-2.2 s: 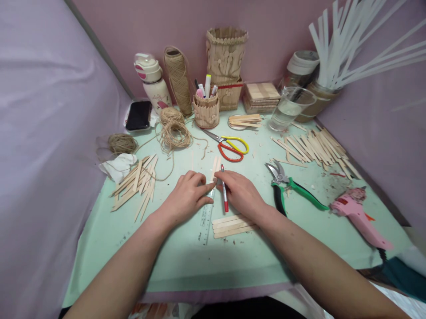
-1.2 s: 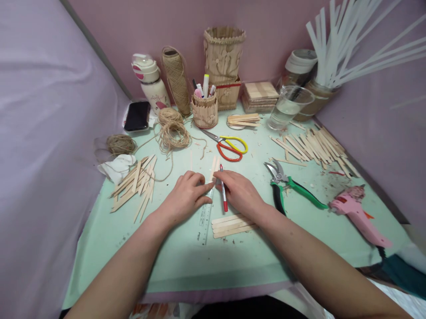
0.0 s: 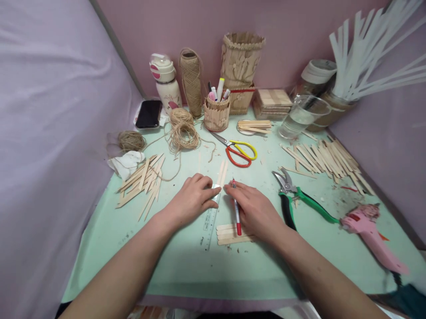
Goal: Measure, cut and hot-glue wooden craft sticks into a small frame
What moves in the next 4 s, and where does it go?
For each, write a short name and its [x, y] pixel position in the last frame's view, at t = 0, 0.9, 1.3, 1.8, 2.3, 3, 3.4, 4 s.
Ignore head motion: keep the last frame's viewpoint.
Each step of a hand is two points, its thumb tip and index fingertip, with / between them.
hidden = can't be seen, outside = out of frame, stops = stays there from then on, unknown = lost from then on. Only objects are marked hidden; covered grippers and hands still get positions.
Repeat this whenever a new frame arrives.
red and silver pen: [236, 209] [232, 210] [231, 200] stops
right hand: [238, 199]/[222, 191] [236, 199]/[220, 194] [224, 195]/[218, 185] stops

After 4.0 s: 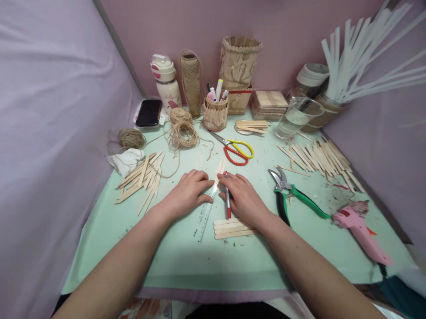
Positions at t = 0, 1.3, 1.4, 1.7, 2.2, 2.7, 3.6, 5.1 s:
red and silver pen: [228, 196] [227, 196] [227, 196] [227, 196] [228, 196] [228, 196] [228, 196] [226, 204]

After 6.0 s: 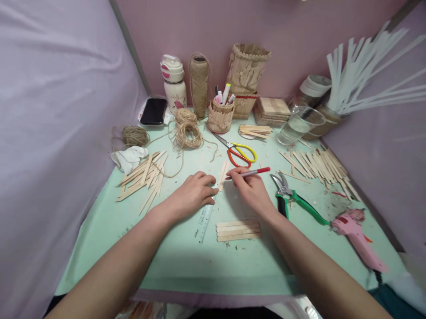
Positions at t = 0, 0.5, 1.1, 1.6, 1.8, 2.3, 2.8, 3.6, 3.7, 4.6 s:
red and silver pen: [248, 174] [238, 174] [238, 174] [238, 173] [238, 173] [246, 191] [237, 201] [239, 200] [242, 200] [229, 211]
left hand: [215, 200]/[219, 196] [215, 201]/[219, 195] [215, 200]/[218, 195] [215, 201]/[219, 195] [215, 201]/[218, 196] [215, 201]/[218, 191] [214, 201]/[218, 184] [220, 206]/[219, 183] [220, 207]/[219, 183] [222, 212]/[222, 188]
right hand: [232, 171]/[229, 178] [225, 173]/[227, 180] [224, 175]/[225, 180] [226, 175]/[227, 182] [226, 176]/[228, 183] [234, 183]/[229, 179] [229, 196]/[221, 188] [237, 199]/[222, 184] [241, 200]/[225, 185] [228, 205]/[220, 192]

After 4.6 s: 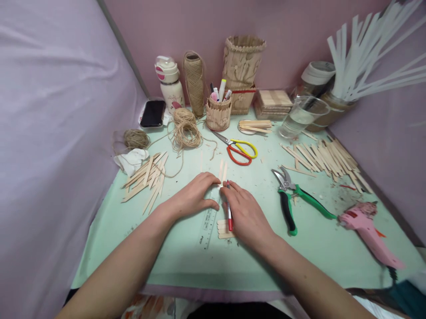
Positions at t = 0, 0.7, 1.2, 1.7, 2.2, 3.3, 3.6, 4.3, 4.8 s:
red and silver pen: [230, 208] [232, 196] [232, 193] [231, 194] [231, 193] [232, 194] [247, 180] [237, 175] [237, 175]
left hand: [222, 209]/[221, 186] [219, 207]/[219, 186] [220, 208]/[220, 189] [219, 207]/[221, 192] [219, 208]/[222, 191] [218, 207]/[220, 195] stops
right hand: [228, 202]/[220, 190] [229, 198]/[215, 182] [226, 189]/[214, 181] [224, 189]/[215, 181] [223, 189]/[215, 181] [224, 189]/[214, 181] [233, 174]/[227, 173] [224, 176]/[226, 184] [223, 177]/[226, 185]

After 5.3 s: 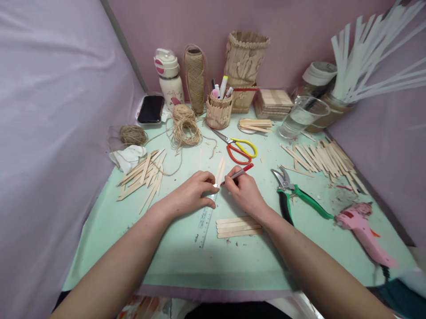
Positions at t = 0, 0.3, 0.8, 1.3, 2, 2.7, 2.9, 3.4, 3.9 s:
red and silver pen: [238, 174] [239, 175] [241, 175] [245, 180] [221, 186] [228, 188] [235, 190] [346, 161] [314, 153]
clear plastic ruler: [207, 214] [207, 214] [200, 215] [197, 213] [196, 211] stops
left hand: [217, 206]/[220, 194] [217, 206]/[220, 194] [210, 202]/[212, 183] [205, 197]/[207, 181] [204, 195]/[205, 177] [200, 184]/[201, 178] [194, 172]/[194, 173] [199, 172]/[197, 174] [199, 173]/[196, 176]
right hand: [226, 176]/[229, 183] [227, 175]/[230, 181] [228, 176]/[230, 182] [233, 172]/[228, 172] [212, 190]/[209, 175] [218, 186]/[216, 176] [222, 185]/[219, 176] [329, 162]/[335, 161] [311, 155]/[311, 150]

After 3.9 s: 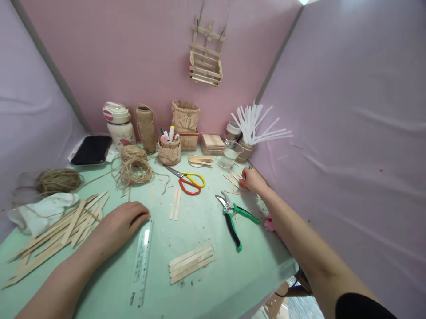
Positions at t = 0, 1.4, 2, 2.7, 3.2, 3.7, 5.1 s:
red and silver pen: [244, 179] [240, 181] [242, 179] [244, 178] [239, 179] [241, 175] [195, 216]
clear plastic ruler: [142, 261] [142, 261] [142, 261] [142, 261] [142, 261] [142, 268] [141, 273]
left hand: [150, 213]/[148, 218] [150, 214]/[148, 219] [148, 216]/[148, 220] [149, 216]/[148, 220] [152, 226]/[151, 220] [152, 235]/[153, 223] [158, 240]/[168, 226]
right hand: [243, 181]/[242, 177] [241, 183]/[238, 177] [241, 183]/[242, 177] [243, 183]/[243, 178] [237, 183]/[240, 180] [236, 182]/[238, 175] [186, 220]/[190, 216]

